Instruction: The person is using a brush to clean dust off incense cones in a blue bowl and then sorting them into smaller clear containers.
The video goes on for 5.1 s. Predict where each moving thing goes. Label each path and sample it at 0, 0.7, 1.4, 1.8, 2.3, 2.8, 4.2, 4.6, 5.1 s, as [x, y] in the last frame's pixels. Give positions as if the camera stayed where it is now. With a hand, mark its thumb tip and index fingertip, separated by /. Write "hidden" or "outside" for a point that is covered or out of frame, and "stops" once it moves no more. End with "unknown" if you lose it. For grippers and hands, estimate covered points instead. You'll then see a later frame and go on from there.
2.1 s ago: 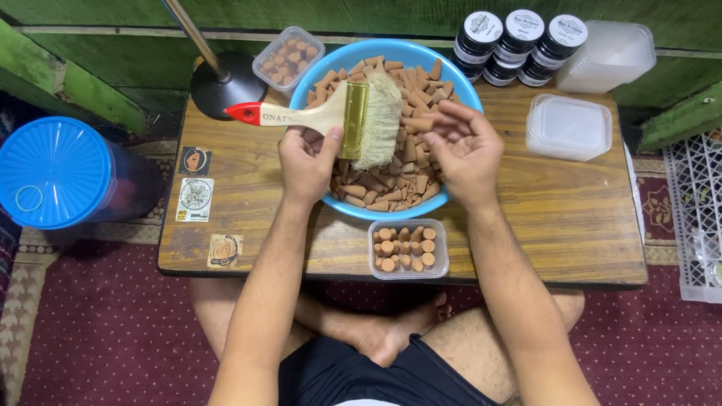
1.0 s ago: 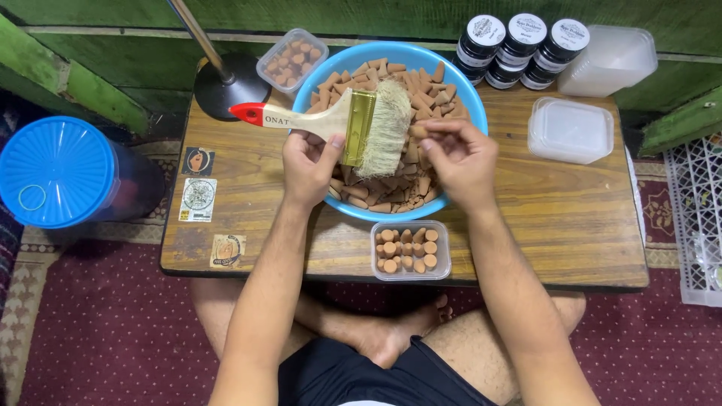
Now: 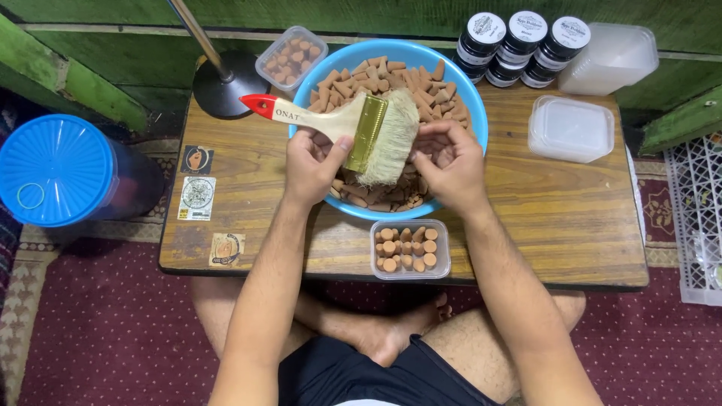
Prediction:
brown incense cone: hidden [427, 124] hidden hidden hidden hidden [409, 147] [420, 133] [424, 130]
right hand: [412, 152]/[421, 127] [434, 133]/[442, 115] [412, 154]/[421, 126] [421, 144]/[423, 132] [415, 151]/[423, 123] [410, 151]/[419, 120] [407, 155]/[414, 136] [423, 140]/[429, 124] [426, 138]/[433, 122]

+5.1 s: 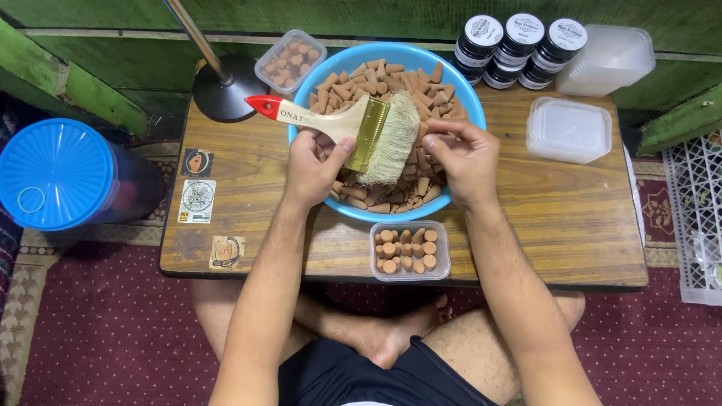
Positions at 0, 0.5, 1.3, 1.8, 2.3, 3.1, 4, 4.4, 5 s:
brown incense cone: [424, 131] [419, 135] [418, 134] [418, 138] [417, 139] [421, 129] [419, 132] [421, 129] [411, 145]
right hand: [426, 139]/[433, 123] [418, 141]/[424, 125] [420, 142]/[425, 126] [418, 145]/[425, 127] [411, 149]/[421, 127] [422, 137]/[428, 121] [418, 142]/[425, 122] [423, 137]/[428, 121] [408, 152]/[414, 136]

